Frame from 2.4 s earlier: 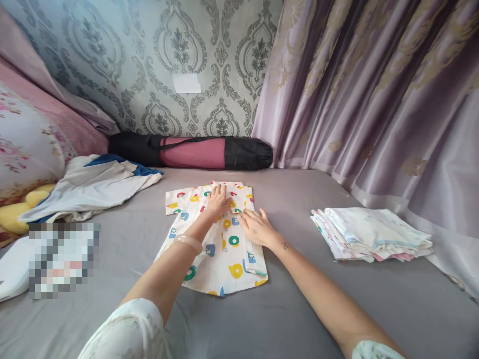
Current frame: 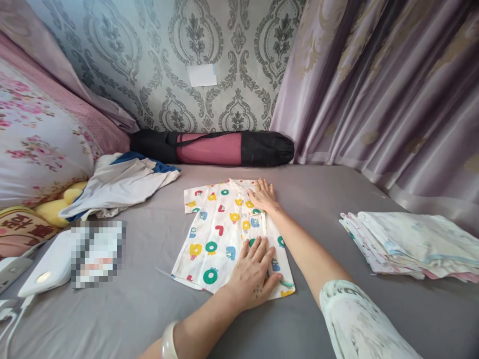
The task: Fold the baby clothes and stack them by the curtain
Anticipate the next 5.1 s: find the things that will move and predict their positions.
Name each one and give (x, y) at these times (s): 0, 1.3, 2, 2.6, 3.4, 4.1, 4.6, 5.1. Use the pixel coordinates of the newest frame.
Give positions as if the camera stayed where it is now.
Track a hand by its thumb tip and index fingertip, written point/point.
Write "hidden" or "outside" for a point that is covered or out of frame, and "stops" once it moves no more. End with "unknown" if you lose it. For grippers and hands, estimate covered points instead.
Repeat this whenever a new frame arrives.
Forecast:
left hand: (281, 277)/(277, 250) (269, 262)/(257, 238) (250, 252)/(252, 236) (247, 255)/(249, 237) (245, 250)/(246, 239) (187, 248)/(184, 250) (187, 248)/(183, 256) (183, 255)/(180, 263)
right hand: (249, 190)/(256, 182) (231, 194)/(234, 186) (255, 211)/(259, 200) (259, 240)/(261, 222) (255, 227)/(256, 230) (228, 191)/(231, 189) (223, 188)/(225, 186) (178, 208)/(188, 197)

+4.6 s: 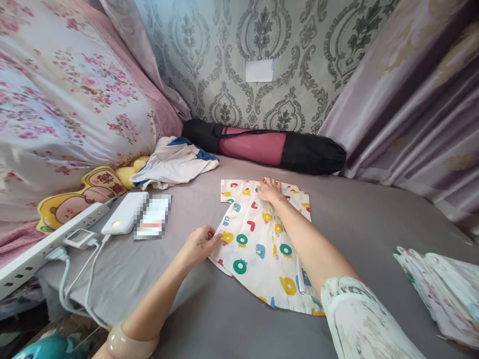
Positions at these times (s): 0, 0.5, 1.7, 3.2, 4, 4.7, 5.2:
white baby shirt with colorful letters: (262, 242) (264, 235) (280, 246) (279, 242) (276, 243) (280, 242) (280, 242)
left hand: (221, 235)/(216, 241) (218, 241)/(213, 246) (243, 256)/(245, 256) (247, 265)/(246, 268) (245, 268)/(256, 251) (250, 273)/(259, 253) (250, 275)/(262, 255)
right hand: (258, 186)/(259, 185) (215, 196)/(224, 188) (273, 200)/(274, 193) (283, 199)/(286, 194) (260, 182)/(259, 181) (251, 193)/(252, 185) (257, 187)/(260, 180)

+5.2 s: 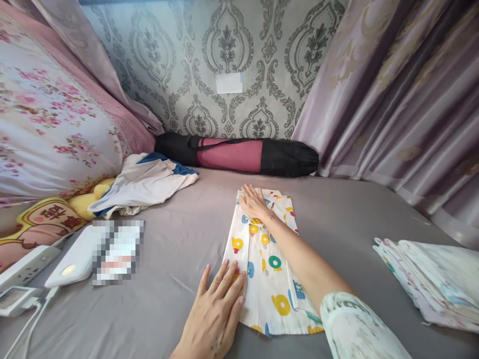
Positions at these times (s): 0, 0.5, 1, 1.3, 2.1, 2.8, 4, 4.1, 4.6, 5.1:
left hand: (239, 300)/(250, 273) (242, 306)/(252, 277) (237, 300)/(245, 273) (242, 303)/(249, 274) (234, 295)/(240, 274) (230, 293)/(238, 278) (217, 259)/(227, 244) (229, 249)/(236, 233) (259, 235)/(258, 222) (259, 214)/(257, 203)
right hand: (239, 196)/(242, 188) (240, 198)/(245, 190) (252, 194)/(259, 186) (263, 199)/(274, 193) (248, 209)/(249, 199) (233, 203)/(237, 194) (236, 246)/(241, 225) (254, 233)/(258, 216) (264, 229)/(263, 215) (262, 212)/(260, 201)

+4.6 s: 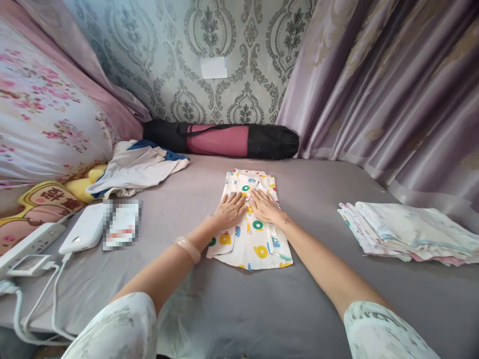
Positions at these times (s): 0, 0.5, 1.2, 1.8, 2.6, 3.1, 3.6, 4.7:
white baby shirt with colorful letters: (250, 218) (250, 218) (250, 218) (250, 218) (250, 218) (250, 218) (250, 218) (250, 205)
left hand: (246, 207)/(246, 197) (247, 191)/(245, 183) (248, 182)/(245, 176) (249, 195)/(248, 187) (252, 231)/(250, 213) (226, 259)/(230, 243) (210, 251)/(226, 251) (217, 225)/(212, 231)
right hand: (250, 202)/(250, 192) (249, 189)/(247, 181) (251, 183)/(253, 176) (252, 194)/(249, 184) (255, 223)/(258, 206) (278, 260)/(271, 248) (287, 261)/(274, 256) (283, 230)/(286, 237)

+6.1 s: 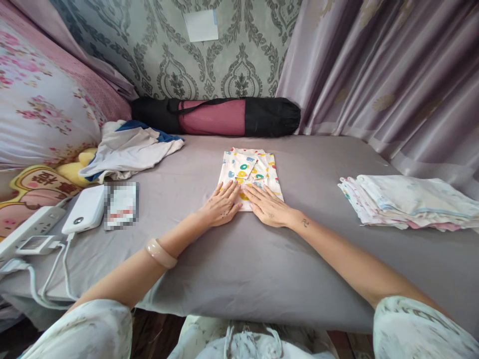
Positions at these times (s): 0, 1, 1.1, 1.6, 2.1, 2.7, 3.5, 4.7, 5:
white baby shirt with colorful letters: (249, 181) (249, 181) (249, 181) (249, 181) (249, 181) (250, 176) (251, 194) (250, 179) (251, 180)
left hand: (242, 204)/(242, 187) (239, 194)/(238, 182) (244, 188)/(242, 176) (247, 188)/(245, 176) (244, 205)/(243, 188) (244, 203)/(243, 204) (210, 217)/(228, 211) (227, 169)/(225, 163) (228, 173)/(231, 169)
right hand: (252, 206)/(242, 191) (260, 193)/(256, 180) (257, 187)/(255, 174) (256, 187)/(255, 175) (259, 198)/(257, 184) (266, 204)/(255, 196) (299, 218)/(273, 209) (276, 168)/(275, 172) (278, 170)/(276, 172)

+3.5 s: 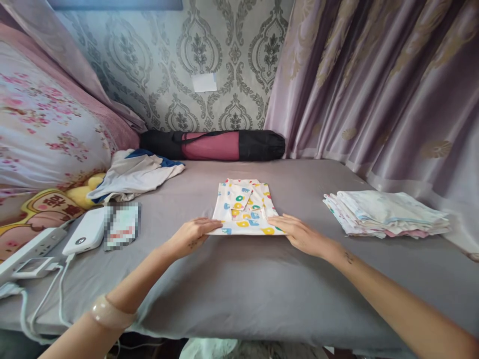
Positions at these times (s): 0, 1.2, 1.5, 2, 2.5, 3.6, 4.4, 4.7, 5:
white baby shirt with colorful letters: (245, 209) (244, 198) stops
left hand: (208, 232)/(224, 226) (223, 189)/(221, 184) (224, 193)/(227, 189) (225, 192)/(224, 190) (240, 191)/(237, 183) (241, 193)/(239, 186) (235, 193)/(228, 186) (231, 195)/(225, 188) (238, 193)/(231, 187)
right hand: (289, 231)/(265, 223) (266, 187)/(267, 191) (268, 189)/(267, 191) (269, 190)/(269, 190) (245, 191)/(243, 183) (244, 194)/(244, 186) (256, 191)/(260, 185) (258, 194)/(262, 187) (251, 193)/(254, 183)

